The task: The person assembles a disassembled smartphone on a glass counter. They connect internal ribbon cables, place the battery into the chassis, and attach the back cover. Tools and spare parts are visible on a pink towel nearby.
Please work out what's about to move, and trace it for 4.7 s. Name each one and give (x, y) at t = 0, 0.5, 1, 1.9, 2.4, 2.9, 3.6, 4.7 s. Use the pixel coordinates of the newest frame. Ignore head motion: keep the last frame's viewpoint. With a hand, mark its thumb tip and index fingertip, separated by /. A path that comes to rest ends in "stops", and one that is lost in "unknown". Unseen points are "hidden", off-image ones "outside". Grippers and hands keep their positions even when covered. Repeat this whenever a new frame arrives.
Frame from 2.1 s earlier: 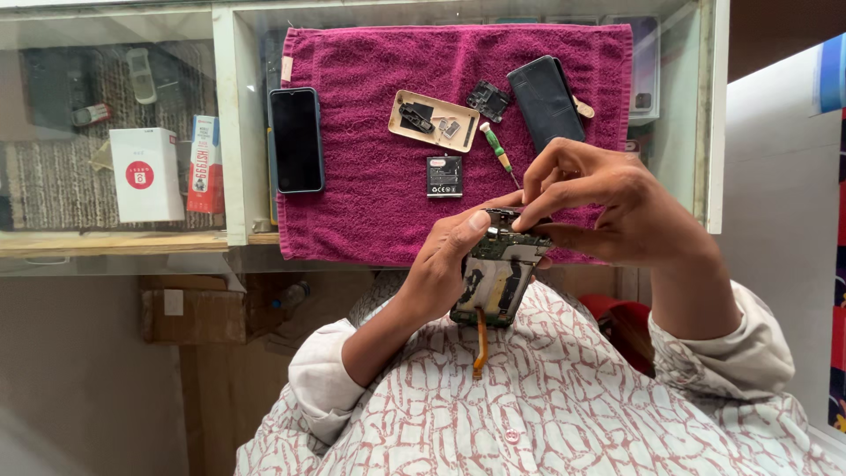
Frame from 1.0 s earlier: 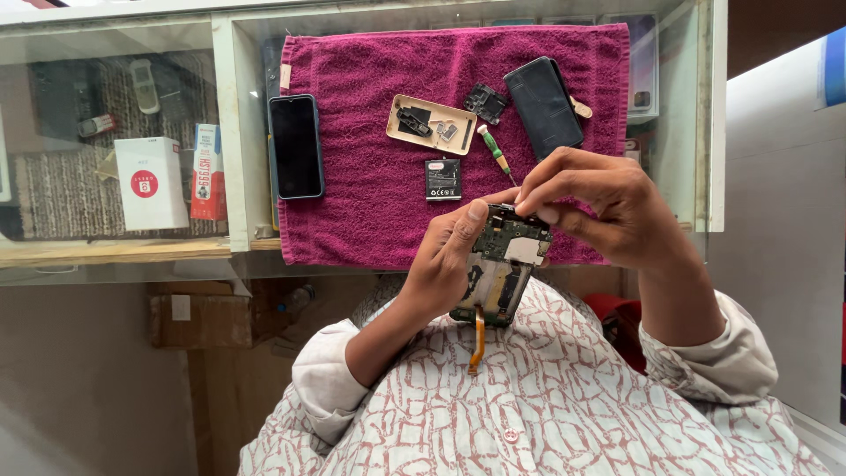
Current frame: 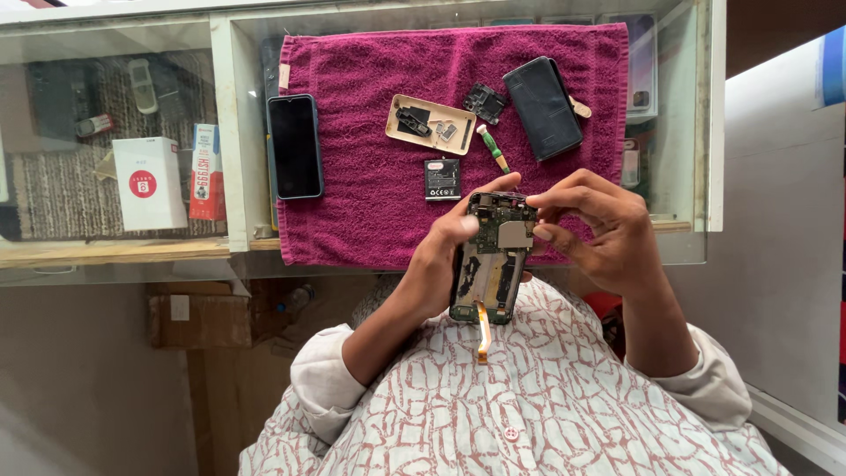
left hand: (473, 221)/(515, 177) (497, 255)/(492, 169) (501, 251)/(477, 159) (475, 230)/(495, 173) (477, 228)/(492, 169) (478, 224)/(498, 177) (480, 226)/(497, 179) (481, 225)/(489, 177)
right hand: (535, 231)/(533, 202) (540, 224)/(540, 199) (538, 218)/(539, 197) (545, 206)/(543, 194) (544, 203)/(543, 190) (538, 207)/(533, 197) (540, 203)/(539, 192) (527, 208)/(532, 196)

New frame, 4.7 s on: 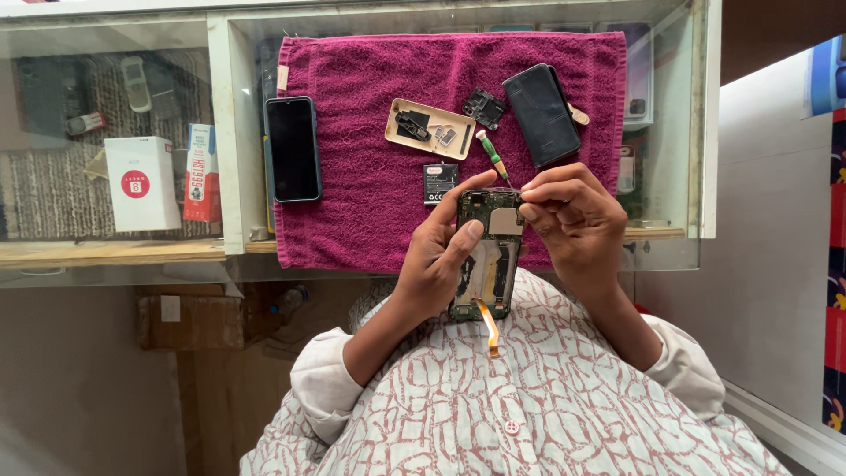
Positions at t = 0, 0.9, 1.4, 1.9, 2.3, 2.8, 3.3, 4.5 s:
right hand: (525, 208)/(529, 196) (523, 217)/(529, 191) (523, 210)/(525, 195) (524, 202)/(523, 192) (522, 203)/(524, 192) (521, 205)/(524, 189) (526, 199)/(525, 188) (525, 210)/(527, 168)

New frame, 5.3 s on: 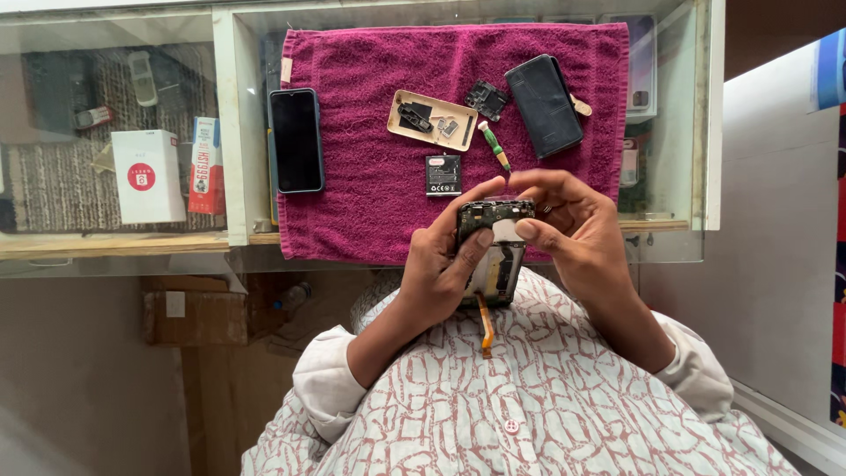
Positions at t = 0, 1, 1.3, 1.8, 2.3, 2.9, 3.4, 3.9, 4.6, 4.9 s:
disassembled smartphone chassis with orange ribbon cable: (490, 253) (487, 246) (485, 248) (477, 255) (481, 255) (480, 243) (477, 239) stops
left hand: (491, 230)/(494, 180) (489, 240)/(498, 221) (490, 243)/(500, 225) (477, 235)/(479, 227) (478, 230)/(483, 224) (481, 220)/(482, 213) (476, 200)/(480, 208) (486, 198)/(484, 199) stops
right hand: (521, 228)/(517, 184) (523, 243)/(523, 219) (518, 246)/(521, 223) (507, 247)/(506, 222) (513, 237)/(509, 220) (513, 224)/(513, 213) (504, 214)/(504, 206) stops

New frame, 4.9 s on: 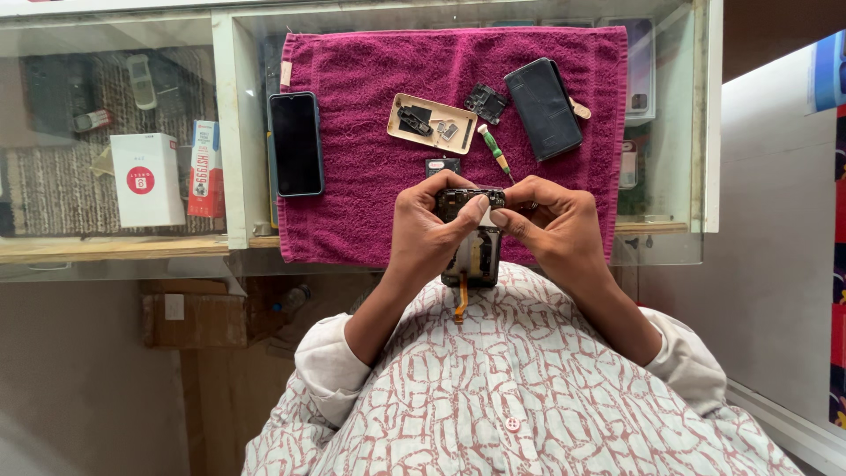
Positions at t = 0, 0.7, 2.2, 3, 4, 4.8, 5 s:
left hand: (483, 200)/(477, 202) (484, 201)/(476, 204) (490, 206)/(494, 197) (483, 197)/(487, 194) (483, 197)/(485, 193) (492, 242)/(491, 204) (499, 232)/(494, 196)
right hand: (497, 216)/(497, 204) (495, 217)/(497, 207) (500, 197)/(505, 187) (493, 202)/(497, 190) (490, 183)/(490, 185) (511, 178)/(505, 179) (513, 180)/(506, 178)

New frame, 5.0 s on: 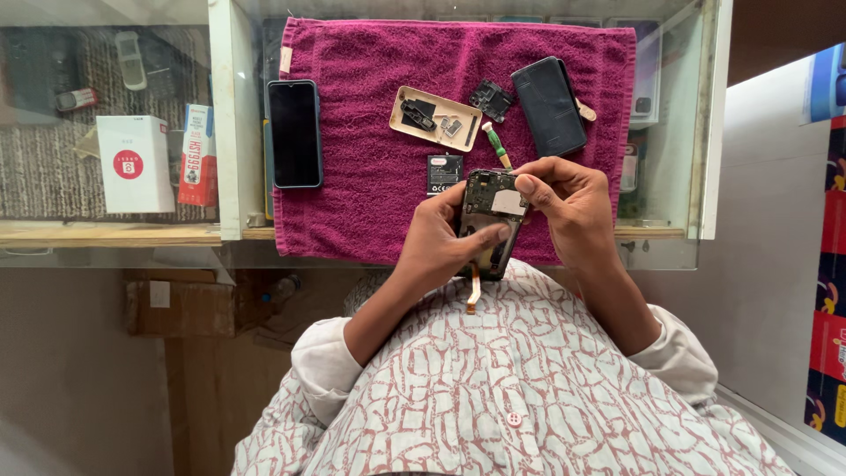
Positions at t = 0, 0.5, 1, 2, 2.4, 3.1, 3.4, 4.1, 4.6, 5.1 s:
disassembled smartphone chassis with orange ribbon cable: (490, 225) (491, 223) (488, 225) (475, 215) (479, 217) (476, 220) (472, 222) (469, 226) (469, 224) (473, 215)
left hand: (508, 231)/(503, 195) (508, 221)/(505, 195) (506, 220)/(503, 198) (485, 204)/(484, 191) (490, 209)/(488, 193) (491, 209)/(488, 196) (493, 209)/(485, 192) (488, 205)/(483, 195) (484, 208)/(480, 192) (488, 203)/(478, 182)
right hand: (524, 180)/(516, 177) (524, 183)/(518, 176) (520, 185)/(516, 177) (516, 205)/(508, 195) (514, 209)/(512, 196) (514, 210)/(510, 200) (508, 212)/(505, 201) (504, 214)/(502, 205) (501, 208)/(500, 200) (508, 208)/(510, 192)

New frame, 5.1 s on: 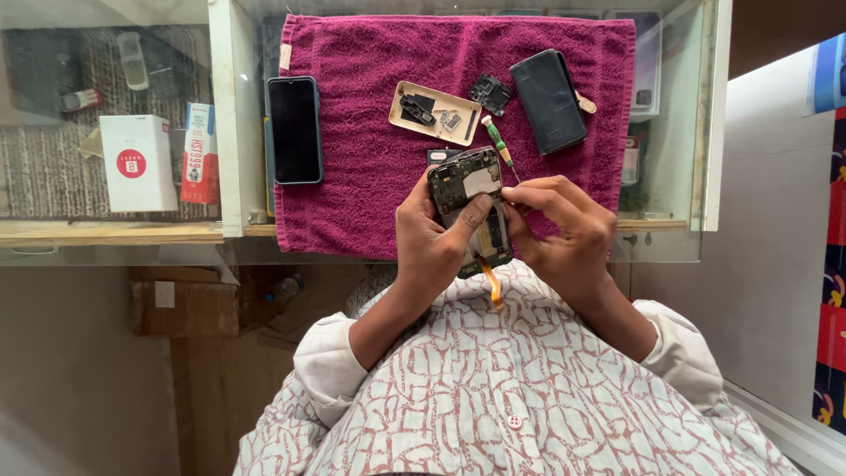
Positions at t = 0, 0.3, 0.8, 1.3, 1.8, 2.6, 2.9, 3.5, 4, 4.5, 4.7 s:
disassembled smartphone chassis with orange ribbon cable: (472, 212) (473, 214) (482, 220) (486, 226) (485, 226) (490, 222) (481, 224) stops
left hand: (487, 199)/(477, 178) (483, 200)/(482, 181) (491, 206)/(491, 191) (495, 211)/(496, 197) (497, 214)/(497, 200) (501, 210)/(501, 194) (502, 213)/(493, 194) (507, 213)/(494, 193) (512, 221)/(497, 195) stops
right hand: (507, 204)/(509, 188) (506, 209)/(509, 193) (511, 209)/(518, 202) (519, 214)/(525, 212) (507, 232)/(520, 216) (513, 215)/(526, 208) (505, 221)/(517, 213) (517, 212)/(516, 200) (523, 218)/(519, 200) (520, 222)/(516, 204) (523, 225)/(517, 207)

